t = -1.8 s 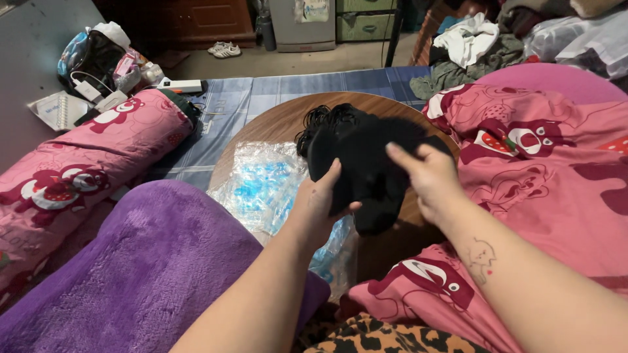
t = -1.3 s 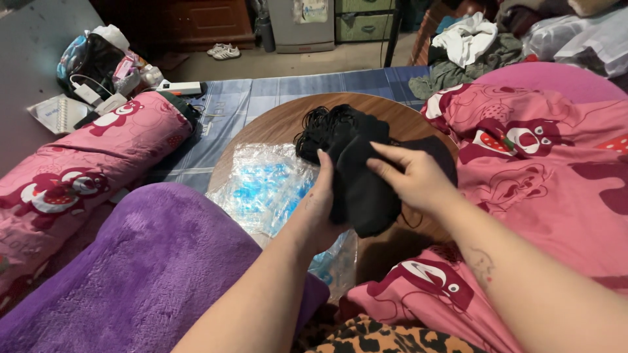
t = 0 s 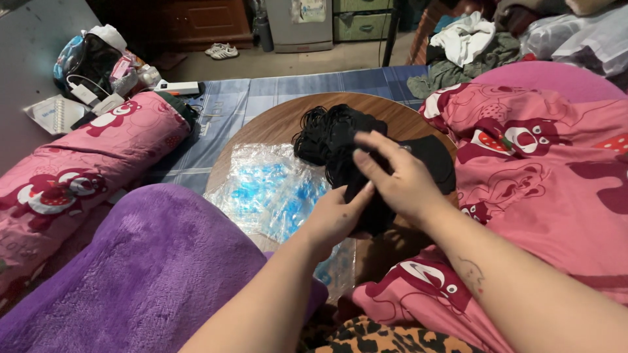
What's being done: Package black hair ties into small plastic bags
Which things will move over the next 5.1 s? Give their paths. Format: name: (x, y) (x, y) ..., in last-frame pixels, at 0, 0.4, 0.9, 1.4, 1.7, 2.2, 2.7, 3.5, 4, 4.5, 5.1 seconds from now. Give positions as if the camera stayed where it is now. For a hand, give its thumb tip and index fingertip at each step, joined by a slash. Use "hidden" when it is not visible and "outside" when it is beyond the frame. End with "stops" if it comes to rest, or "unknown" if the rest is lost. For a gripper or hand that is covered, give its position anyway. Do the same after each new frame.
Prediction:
stack of black fabric pieces with elastic loops: (358, 184) (354, 178) (365, 187) (372, 186) (371, 186) (368, 189) (367, 190) (370, 189) (369, 194) (358, 213) (354, 230)
small clear plastic bag with blue print: (316, 240) (316, 240) (316, 240) (316, 240) (321, 227) (321, 223) (324, 220) (314, 213) (356, 194) (355, 175) (311, 161)
left hand: (377, 181)/(372, 200) (379, 198)/(373, 205) (376, 181)/(370, 200) (336, 218)/(316, 223) (323, 241)/(302, 232) (337, 243)/(294, 224) (333, 236)/(294, 214) (293, 192)/(278, 205) (343, 191)/(350, 173) (334, 159)/(338, 173) (275, 128)/(304, 135)
right hand: (360, 153)/(363, 131) (353, 166)/(352, 163) (354, 170)/(355, 179) (375, 156)/(380, 159) (370, 159)/(375, 161) (371, 165)/(374, 170) (371, 169)/(378, 176) (369, 167)/(375, 172) (371, 158)/(357, 161) (361, 177)/(351, 177) (340, 210)/(337, 200)

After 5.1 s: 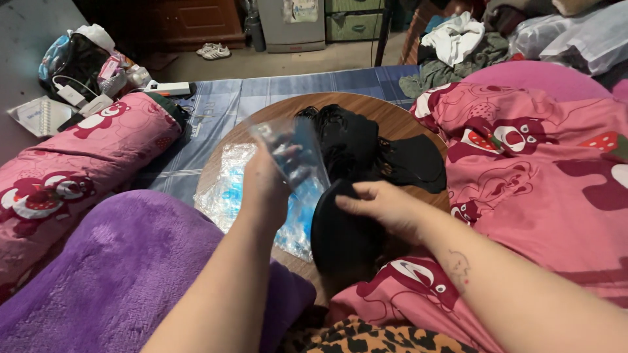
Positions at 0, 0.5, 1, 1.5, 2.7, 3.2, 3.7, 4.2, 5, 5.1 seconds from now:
stack of black fabric pieces with elastic loops: (345, 230) (351, 189) (338, 219) (370, 169) (345, 183) (346, 201) (350, 215) (364, 208) (369, 201) (371, 201)
small clear plastic bag with blue print: (292, 162) (276, 159) (340, 168) (334, 182) (324, 139) (346, 152) (350, 161) (331, 153) (336, 150) (337, 150)
left hand: (264, 129)/(295, 136) (246, 134)/(275, 132) (330, 175)/(326, 167) (311, 164)/(318, 201) (310, 142)/(319, 137) (332, 159)/(336, 163) (337, 161)/(342, 169) (349, 172)/(356, 159) (358, 177)/(364, 167) (364, 179)/(370, 167)
right hand: (331, 211)/(328, 201) (355, 152)/(349, 155) (332, 178)/(324, 183) (381, 127)/(370, 142) (337, 189)/(346, 172) (333, 203)/(342, 189) (338, 199)/(344, 190) (348, 169)/(348, 183) (360, 169)/(357, 178) (361, 167)/(357, 177)

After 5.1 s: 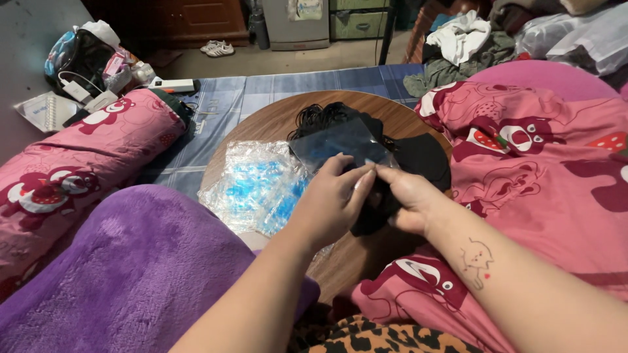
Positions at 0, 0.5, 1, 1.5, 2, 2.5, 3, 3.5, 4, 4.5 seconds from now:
stack of black fabric pieces with elastic loops: (375, 199) (373, 197) (357, 180) (369, 185) (361, 196) (342, 158) (349, 152) (373, 167) (346, 154) (368, 161)
small clear plastic bag with blue print: (341, 147) (348, 158) (368, 161) (381, 182) (371, 192) (344, 157) (349, 150) (373, 160) (343, 152) (368, 161)
left hand: (368, 176)/(374, 164) (374, 173)/(380, 163) (412, 198)/(419, 176) (342, 164)/(341, 160) (339, 167)/(334, 183) (307, 149)/(312, 160) (315, 156)/(320, 162) (308, 132)/(335, 154) (341, 150)/(338, 157) (313, 138)/(324, 150)
right hand: (365, 165)/(361, 175) (362, 171)/(362, 169) (362, 184)/(355, 168) (371, 181)/(366, 159) (363, 192)/(366, 180) (403, 138)/(395, 164) (366, 155)/(359, 151) (393, 137)/(376, 141) (399, 126)/(384, 157) (396, 157)/(397, 164)

